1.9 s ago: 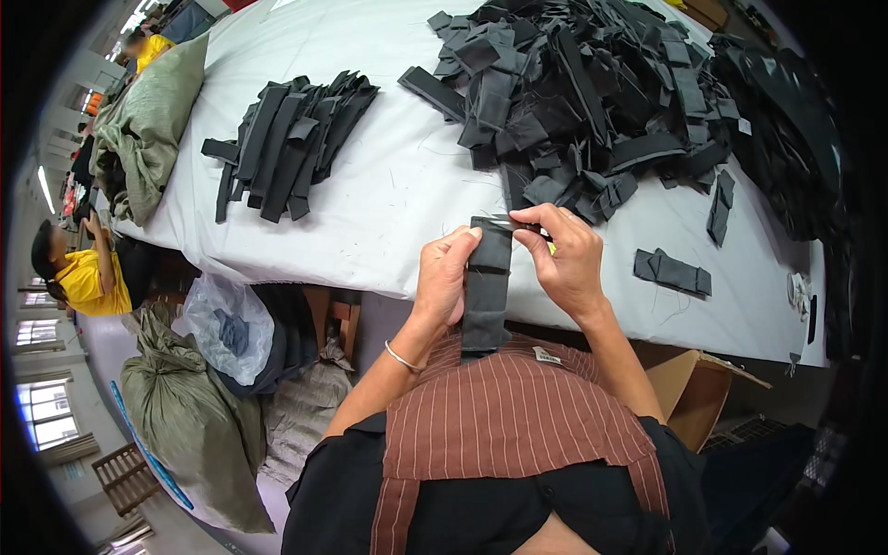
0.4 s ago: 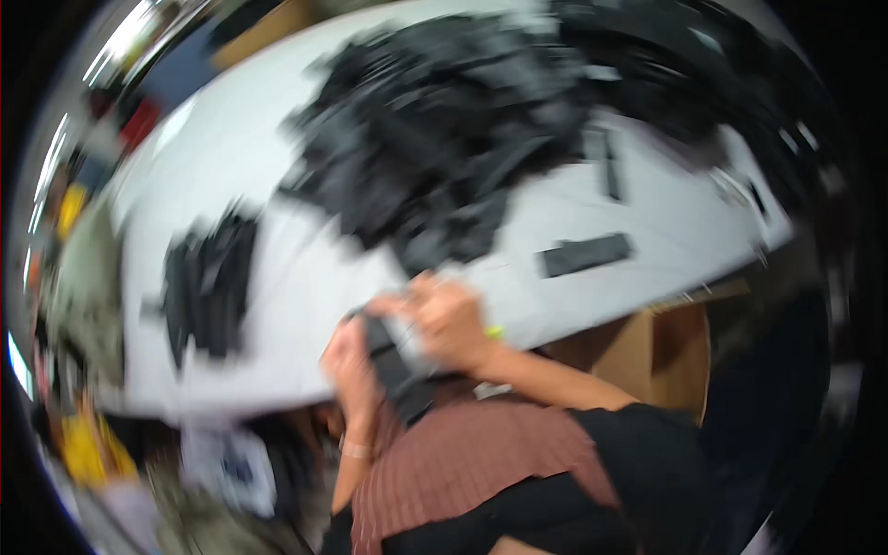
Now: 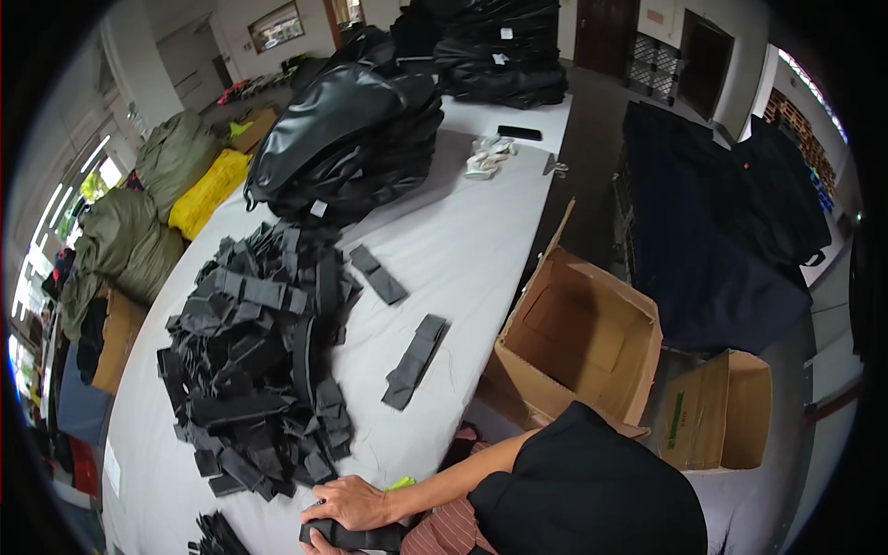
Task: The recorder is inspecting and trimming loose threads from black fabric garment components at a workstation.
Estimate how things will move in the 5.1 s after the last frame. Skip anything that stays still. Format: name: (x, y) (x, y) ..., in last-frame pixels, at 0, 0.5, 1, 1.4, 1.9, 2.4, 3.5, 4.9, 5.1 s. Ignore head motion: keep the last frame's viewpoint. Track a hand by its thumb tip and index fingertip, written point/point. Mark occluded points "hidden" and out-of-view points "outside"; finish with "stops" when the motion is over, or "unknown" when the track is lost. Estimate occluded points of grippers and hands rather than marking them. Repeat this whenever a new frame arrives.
black fabric strap piece: (355, 537) (353, 533) (365, 526) (367, 532) (362, 522) (363, 527) (353, 526) (370, 520) (372, 516)
thread snips with green ribbon: hidden hidden hidden (328, 502) (330, 482) (330, 492) (319, 483) hidden hidden
left hand: (313, 531)/(308, 520) (307, 526)/(305, 516) (328, 512)/(331, 512) (328, 523)/(329, 519) (320, 515)/(329, 505) (324, 520)/(339, 522) (305, 523)/(332, 515) (323, 509)/(355, 522) (326, 505)/(358, 515)
right hand: (324, 516)/(304, 516) (318, 513)/(303, 510) (337, 493)/(314, 494) (330, 507)/(302, 493) (332, 495)/(300, 472) (335, 493)/(317, 491) (308, 502)/(315, 497) (351, 520)/(345, 515) (354, 514)/(347, 510)

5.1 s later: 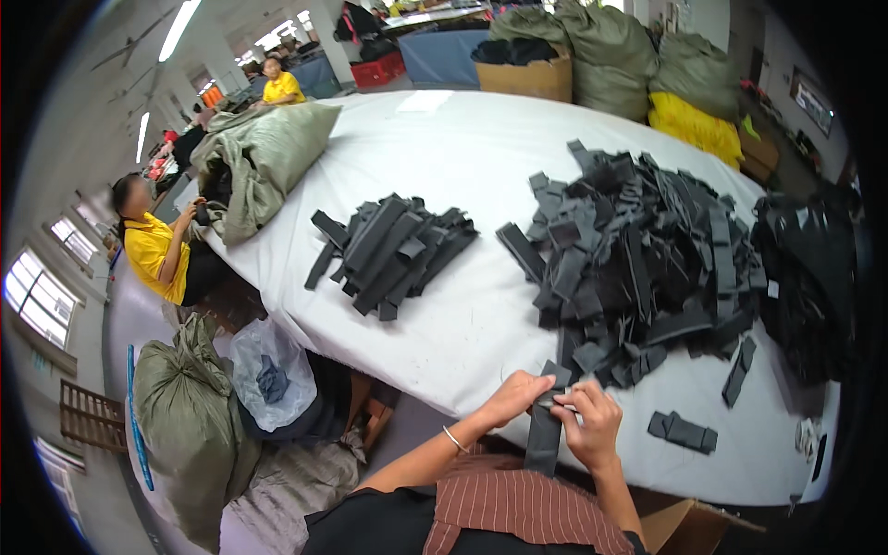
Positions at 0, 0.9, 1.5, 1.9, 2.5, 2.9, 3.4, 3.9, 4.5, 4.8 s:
thread snips with green ribbon: hidden (563, 403) (595, 381) (566, 418) (598, 393) (566, 433) (549, 426) (538, 420) (567, 417) (581, 407)
left hand: (552, 373)/(541, 405) (554, 374)/(543, 404) (544, 410)/(539, 402) (521, 418)/(521, 429) (545, 428)/(542, 429) (531, 404)/(529, 396) (528, 383)/(522, 409) (529, 385)/(523, 413) (536, 416)/(546, 402) (530, 421)/(544, 397)
right hand: (555, 408)/(562, 402) (556, 405)/(565, 401) (574, 383)/(575, 385) (546, 421)/(550, 424) (577, 388)/(582, 385) (560, 433)/(570, 416) (544, 431)/(551, 414) (539, 425)/(541, 410) (547, 417)/(556, 397) (562, 405)/(571, 393)

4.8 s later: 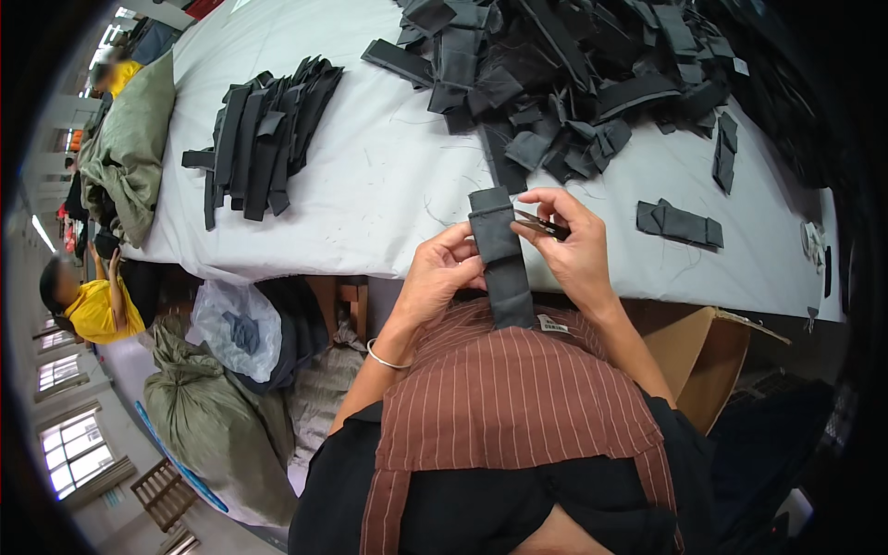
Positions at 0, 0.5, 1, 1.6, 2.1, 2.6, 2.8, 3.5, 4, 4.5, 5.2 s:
black fabric strap piece: (501, 258) (499, 256) (508, 255) (503, 259) (502, 259) (506, 253) (507, 255) (505, 254) (506, 256) (502, 256) (492, 215)
thread snips with green ribbon: (542, 225) (563, 203) (540, 211) (537, 225) (534, 216) (529, 216) (526, 212) (549, 212) (536, 215) (524, 217) (536, 263)
left hand: (484, 259)/(493, 224) (482, 258)/(491, 219) (481, 226)/(503, 223) (473, 220)/(502, 232) (471, 221)/(500, 227) (482, 225)/(499, 219) (487, 228)/(502, 223) (482, 229)/(499, 223) (484, 232)/(500, 234) (484, 234)/(497, 237) (480, 234)/(478, 202)
right hand: (517, 229)/(523, 211) (545, 202)/(555, 186) (539, 211)/(534, 201) (527, 231)/(532, 210) (532, 224)/(540, 211) (533, 222)/(538, 206) (536, 221)/(541, 205) (547, 223)/(517, 204) (534, 215)/(513, 195) (532, 223)/(526, 204) (524, 251)/(508, 246)

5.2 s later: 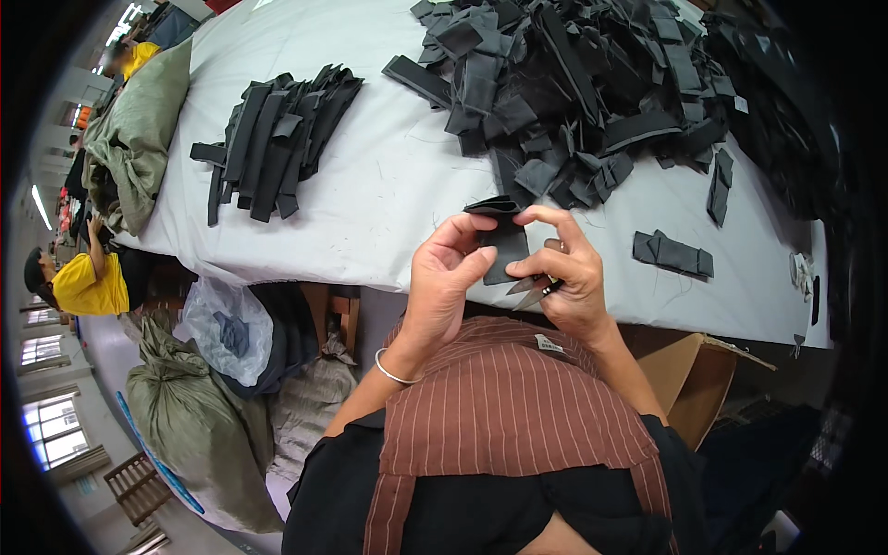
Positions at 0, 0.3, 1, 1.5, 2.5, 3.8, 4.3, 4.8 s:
black fabric strap piece: (501, 239) (501, 225) (520, 221) (515, 232) (517, 231) (501, 237) (504, 236) (509, 231)
thread snips with green ribbon: (540, 286) (567, 253) (553, 239) (550, 239) (570, 221) (570, 217) (520, 236) (583, 225)
left hand: (489, 256)/(488, 226) (495, 254)/(484, 243) (516, 258)/(508, 234) (508, 252)/(499, 221) (476, 266)/(476, 264) (480, 250)/(487, 245) (486, 249)/(491, 241) (488, 250)/(492, 239)
right hand: (527, 274)/(514, 269) (533, 257)/(529, 234) (532, 231)/(530, 222) (526, 230)/(530, 222) (535, 210)/(549, 216) (543, 204)/(547, 209) (511, 241)/(517, 221) (545, 222)/(554, 208)

